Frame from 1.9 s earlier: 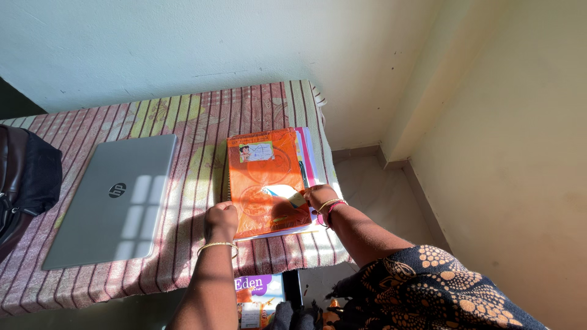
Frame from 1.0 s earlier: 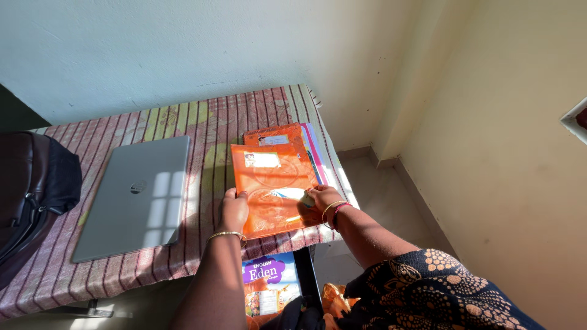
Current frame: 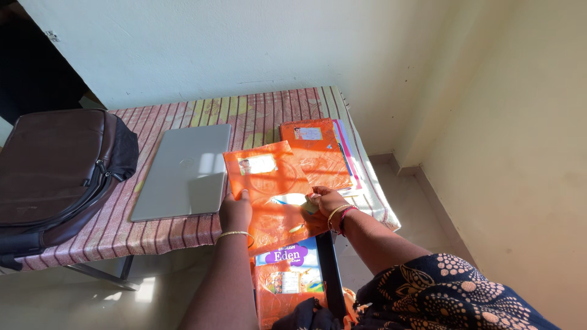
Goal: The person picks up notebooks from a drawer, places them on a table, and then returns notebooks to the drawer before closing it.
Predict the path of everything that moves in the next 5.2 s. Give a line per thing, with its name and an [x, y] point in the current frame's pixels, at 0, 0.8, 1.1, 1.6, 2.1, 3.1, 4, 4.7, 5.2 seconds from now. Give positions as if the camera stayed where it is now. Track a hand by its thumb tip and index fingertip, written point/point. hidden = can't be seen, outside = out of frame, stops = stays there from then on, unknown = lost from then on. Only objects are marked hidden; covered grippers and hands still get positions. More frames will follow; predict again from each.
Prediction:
orange notebook with blue and cream cover design: [273, 194] [318, 235] [314, 256] [298, 263] [241, 306] [297, 323] [337, 329] [320, 317] [304, 307]
left hand: [246, 189]/[238, 195] [277, 226]/[275, 232] [270, 253]/[269, 258] [249, 261]/[252, 266] [183, 309]/[189, 311] [244, 322]/[244, 321] [297, 327]/[288, 327] [290, 314]/[278, 313] [276, 307]/[272, 307]
right hand: [311, 194]/[310, 190] [357, 226]/[352, 229] [358, 245]/[351, 248] [346, 255]/[341, 255] [290, 294]/[286, 294] [348, 315]/[342, 312] [385, 321]/[377, 318] [364, 312]/[359, 312] [342, 307]/[338, 307]

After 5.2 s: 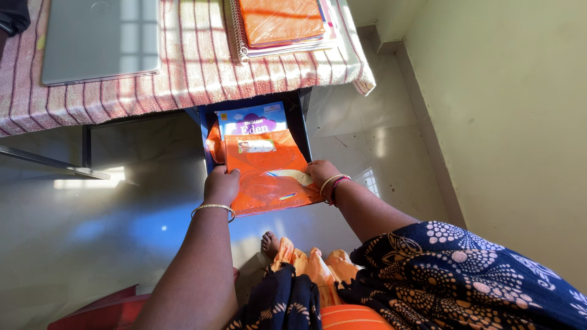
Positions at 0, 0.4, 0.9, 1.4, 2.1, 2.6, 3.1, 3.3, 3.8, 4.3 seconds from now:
orange notebook with blue and cream cover design: [268, 171] [264, 168] [261, 160] [261, 171] [259, 168] [260, 166] [264, 159] stops
left hand: [237, 170]/[234, 172] [230, 163]/[228, 162] [229, 162]/[223, 155] [235, 174]/[227, 170] [242, 167]/[228, 163] [239, 174]/[233, 168] [225, 153]/[220, 146] [221, 128]/[219, 122] [214, 73]/[217, 67] [263, 46]/[263, 39]
right hand: [307, 170]/[304, 171] [298, 159]/[295, 161] [288, 154]/[286, 150] [287, 166]/[288, 158] [285, 160]/[285, 150] [287, 161]/[287, 152] [285, 141]/[278, 140] [284, 122]/[275, 120] [302, 80]/[292, 77] [358, 49]/[349, 49]

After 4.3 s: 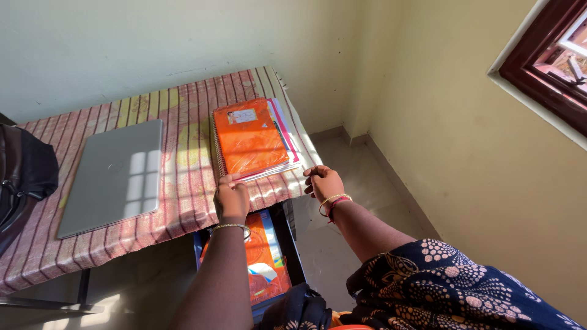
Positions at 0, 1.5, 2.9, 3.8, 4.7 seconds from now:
plain orange notebook with name label: [249, 138] [249, 138] [250, 148] [251, 149] [259, 158]
left hand: [239, 184]/[239, 178] [260, 158]/[252, 154] [231, 160]/[220, 162] [232, 165]/[224, 166] [235, 165]/[236, 170]
right hand: [314, 175]/[306, 176] [327, 158]/[319, 155] [278, 155]/[278, 150] [283, 154]/[282, 152] [287, 156]/[288, 161]

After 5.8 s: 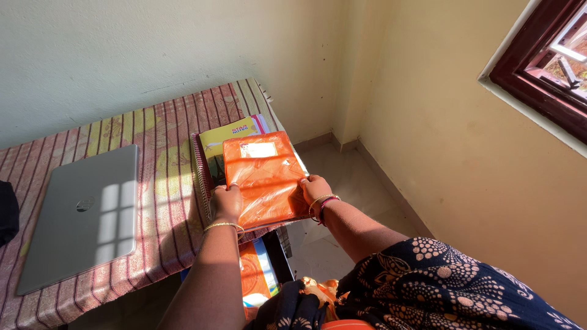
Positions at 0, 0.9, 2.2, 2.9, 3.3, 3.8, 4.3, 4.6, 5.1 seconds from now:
plain orange notebook with name label: [265, 180] [348, 204] [242, 290] [256, 294] [275, 299] [274, 310] [271, 312] [262, 312] [239, 298]
left hand: [234, 183]/[231, 189] [319, 211]/[311, 215] [192, 317]/[191, 315] [206, 326]/[205, 324] outside/[226, 328] outside outside outside [198, 319]/[196, 319]
right hand: [301, 178]/[300, 182] [396, 209]/[391, 211] [294, 293]/[289, 292] [308, 293]/[304, 291] [327, 297]/[323, 295] [326, 306]/[322, 306] [318, 308]/[316, 308] [309, 307]/[306, 309] [278, 291]/[280, 298]

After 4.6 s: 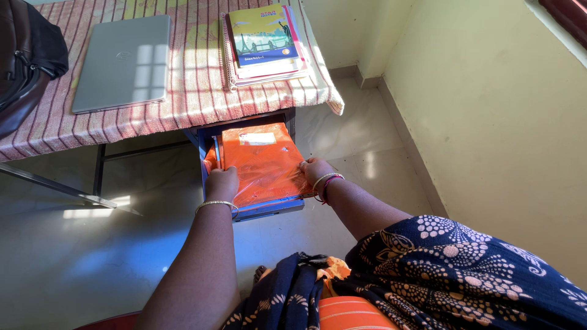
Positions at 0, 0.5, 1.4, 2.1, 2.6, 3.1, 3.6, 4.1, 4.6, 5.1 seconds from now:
plain orange notebook with name label: [263, 164] [244, 157] [242, 168] [248, 154] [246, 157] [250, 165] [251, 164] [250, 154] stops
blue metal drawer: [257, 204] [257, 204] [257, 204] [257, 204] [257, 204] [257, 204] [257, 204] [257, 204] [257, 204] [260, 191]
left hand: [231, 168]/[228, 175] [213, 162]/[211, 166] [216, 172]/[216, 180] [226, 160]/[222, 163] [225, 168]/[220, 163] [236, 190]/[232, 185] [240, 193]/[233, 188] [237, 189]/[228, 183] [226, 198]/[208, 200] [234, 208]/[215, 211]
right hand: [301, 162]/[298, 168] [278, 155]/[279, 163] [273, 167]/[274, 174] [279, 157]/[278, 160] [274, 165]/[275, 165] [275, 181]/[281, 174] [276, 181]/[282, 171] [285, 174]/[286, 165] [298, 185]/[314, 174] [298, 198]/[313, 192]

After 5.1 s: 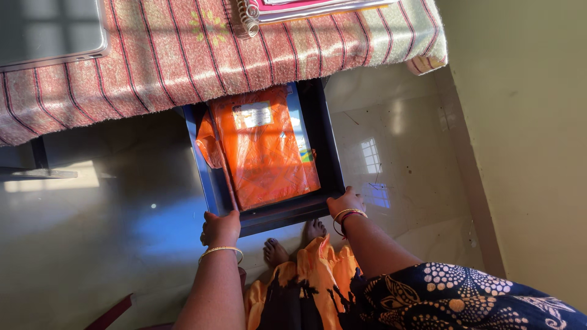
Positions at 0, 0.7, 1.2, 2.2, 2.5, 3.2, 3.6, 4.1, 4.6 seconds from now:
blue metal drawer: [264, 159] [265, 153] [264, 155] [263, 153] [264, 154] [264, 142] [267, 154] [267, 161] [263, 142]
left hand: [236, 213]/[207, 213] [235, 223]/[211, 217] [242, 217]/[210, 232] [235, 214]/[217, 223] [231, 211]/[212, 222] [223, 191]/[216, 193] [219, 200]/[214, 200] [205, 202]/[212, 204] [167, 176]/[198, 176]
right hand: [329, 201]/[349, 189] [328, 196]/[344, 190] [328, 192]/[350, 196] [329, 191]/[342, 193] [329, 190]/[343, 192] [328, 163]/[340, 170] [326, 165]/[338, 172] [340, 164]/[337, 178] [357, 133]/[341, 146]

